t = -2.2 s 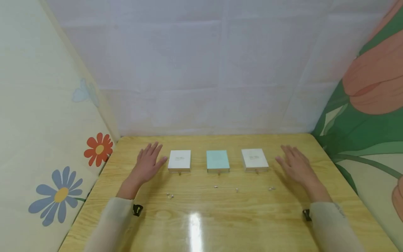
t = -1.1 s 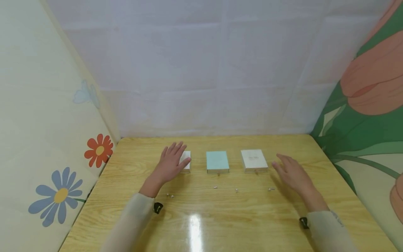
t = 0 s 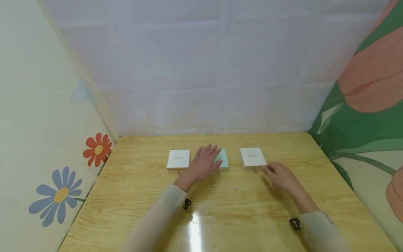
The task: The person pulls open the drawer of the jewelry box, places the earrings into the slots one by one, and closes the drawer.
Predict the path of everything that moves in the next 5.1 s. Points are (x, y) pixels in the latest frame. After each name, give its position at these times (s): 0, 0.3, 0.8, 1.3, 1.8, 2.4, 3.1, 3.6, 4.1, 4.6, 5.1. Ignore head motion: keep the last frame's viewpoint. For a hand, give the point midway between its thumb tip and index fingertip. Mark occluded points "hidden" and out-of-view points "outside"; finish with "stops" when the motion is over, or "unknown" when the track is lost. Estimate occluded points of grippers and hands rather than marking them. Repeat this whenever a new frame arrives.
left hand: (225, 155) (231, 156) (242, 157) (249, 158) (253, 160) stops
right hand: (268, 170) (265, 172) (262, 175) (261, 176) (260, 176) (260, 176) (259, 172) (261, 175) (262, 177) stops

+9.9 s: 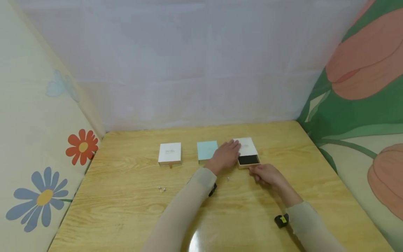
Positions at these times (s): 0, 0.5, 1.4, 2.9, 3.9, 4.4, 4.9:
small silver star earring: hidden hidden (263, 175) (263, 175) (264, 174) (264, 169) (260, 163)
right hand: (254, 174) (258, 172) (267, 171) (266, 176) (269, 175) (269, 171) (266, 165)

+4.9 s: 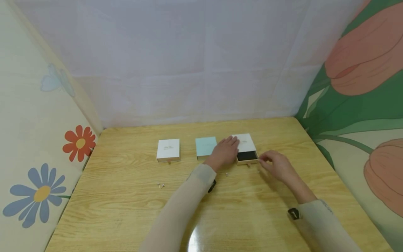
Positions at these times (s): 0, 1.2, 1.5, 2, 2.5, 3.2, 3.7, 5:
small silver star earring: (258, 160) (256, 153) (255, 153) (251, 152) (249, 154) stops
right hand: (264, 162) (261, 152) (259, 151) (256, 152) (254, 155) stops

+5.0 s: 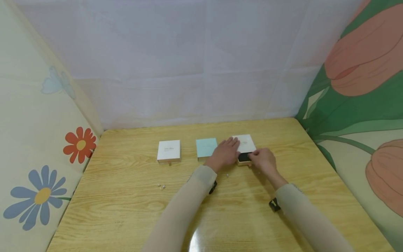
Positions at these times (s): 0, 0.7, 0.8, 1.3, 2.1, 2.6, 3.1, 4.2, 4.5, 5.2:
right hand: (255, 157) (256, 157) (256, 157) (256, 156) (257, 155) (259, 154) (262, 153) (270, 160) (271, 162) (270, 166)

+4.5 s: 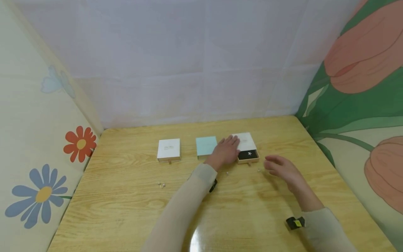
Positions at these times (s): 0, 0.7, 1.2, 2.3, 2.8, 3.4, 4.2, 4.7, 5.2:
small silver star earring: (259, 171) (259, 171) (259, 171) (259, 170) (259, 169) (257, 164) (253, 157) (250, 154) (248, 153)
right hand: (270, 160) (269, 164) (266, 167) (263, 172) (264, 172) (261, 167) (257, 159) (255, 155) (253, 155)

